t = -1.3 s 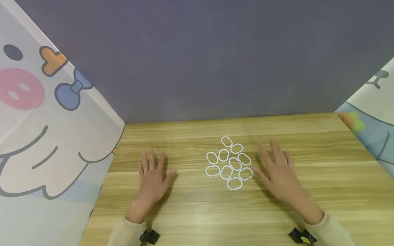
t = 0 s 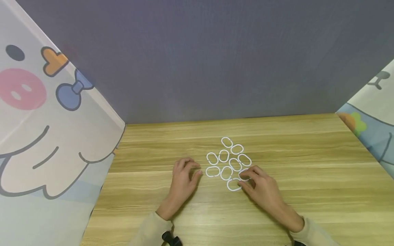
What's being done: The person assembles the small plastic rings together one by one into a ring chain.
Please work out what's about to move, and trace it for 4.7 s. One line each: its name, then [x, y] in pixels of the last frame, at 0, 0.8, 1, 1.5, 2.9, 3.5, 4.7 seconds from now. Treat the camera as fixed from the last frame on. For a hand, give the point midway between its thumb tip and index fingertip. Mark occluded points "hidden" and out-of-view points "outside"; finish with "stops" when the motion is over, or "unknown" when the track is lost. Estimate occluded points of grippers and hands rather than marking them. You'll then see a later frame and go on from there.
white plastic ring: [235, 184] [234, 186] [234, 187] [235, 187] [232, 187] [223, 186] [222, 184]
left hand: [200, 173] [208, 174] [208, 176] [208, 176] [208, 172] [211, 171] [212, 173]
right hand: [240, 184] [239, 186] [239, 186] [238, 185] [235, 184] [226, 183] [225, 181]

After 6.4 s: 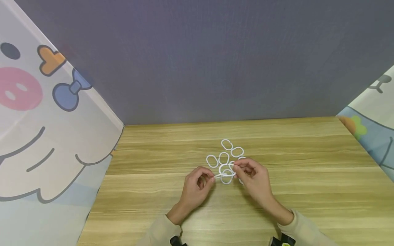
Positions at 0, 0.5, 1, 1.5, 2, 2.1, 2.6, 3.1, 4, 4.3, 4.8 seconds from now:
white plastic ring: [227, 169] [225, 171] [222, 175] [219, 176] stops
white plastic ring: [222, 176] [221, 177] [220, 181] [218, 183] [214, 181] stops
right hand: [235, 170] [233, 172] [229, 177] [228, 177] [230, 173] [229, 173] [228, 176] [227, 179] [227, 179] [227, 179] [230, 176]

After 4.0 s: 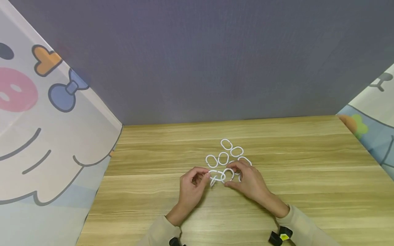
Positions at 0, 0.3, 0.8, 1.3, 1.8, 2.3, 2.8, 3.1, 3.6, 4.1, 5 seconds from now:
white plastic ring: [228, 176] [228, 175] [228, 179] [231, 174] [232, 167] [230, 160] [226, 165] [225, 166] [225, 171] [226, 173] [226, 184]
right hand: [227, 180] [226, 179] [229, 176] [234, 171] [238, 167] [240, 166] [234, 170] [232, 172] [230, 174] [233, 172] [229, 179]

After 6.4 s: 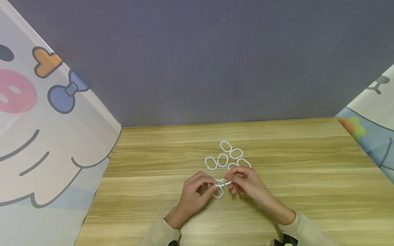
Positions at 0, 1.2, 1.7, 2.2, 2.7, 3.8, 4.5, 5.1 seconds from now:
white plastic ring: [219, 184] [217, 187] [212, 194] [212, 193] stops
white plastic ring: [217, 192] [213, 193] [207, 199] stops
white plastic ring: [223, 182] [217, 183] [214, 189] [213, 188] [213, 188] [210, 183] stops
left hand: [217, 190] [210, 188] [207, 194] [206, 193] [206, 193] [204, 188] [202, 186] [201, 186]
right hand: [227, 181] [231, 180] [244, 181] [253, 179] [249, 181] [252, 183] [253, 176] [252, 181]

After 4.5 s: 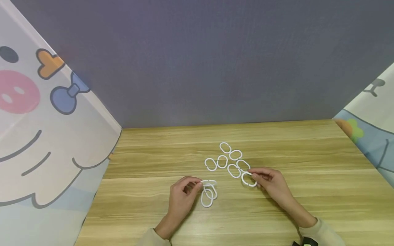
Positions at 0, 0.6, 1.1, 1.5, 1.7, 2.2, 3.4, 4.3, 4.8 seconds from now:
white plastic ring: [209, 182] [208, 182] [208, 182] [208, 182] [209, 183] [209, 183] [209, 183] [211, 186] [214, 194]
white plastic ring: [249, 179] [246, 177] [238, 181] [231, 182] [224, 184] [217, 183] [221, 180] [221, 181] [219, 185]
right hand: [252, 177] [252, 182] [244, 187] [237, 189] [230, 189] [222, 189] [223, 191] [221, 193] [218, 197]

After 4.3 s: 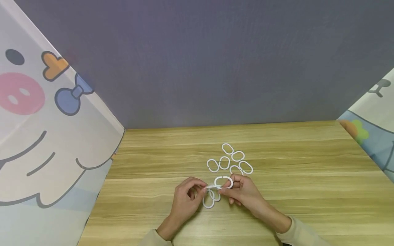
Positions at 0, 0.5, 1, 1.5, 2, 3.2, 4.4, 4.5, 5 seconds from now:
white plastic ring: [215, 194] [213, 199] [211, 201] [208, 198] stops
white plastic ring: [213, 187] [216, 195] [213, 196] [206, 192] stops
white plastic ring: [223, 182] [221, 187] [217, 192] [212, 185] stops
right hand: [223, 195] [220, 199] [217, 203] [223, 192] [224, 175] [212, 164] [211, 168] [211, 168] [212, 164]

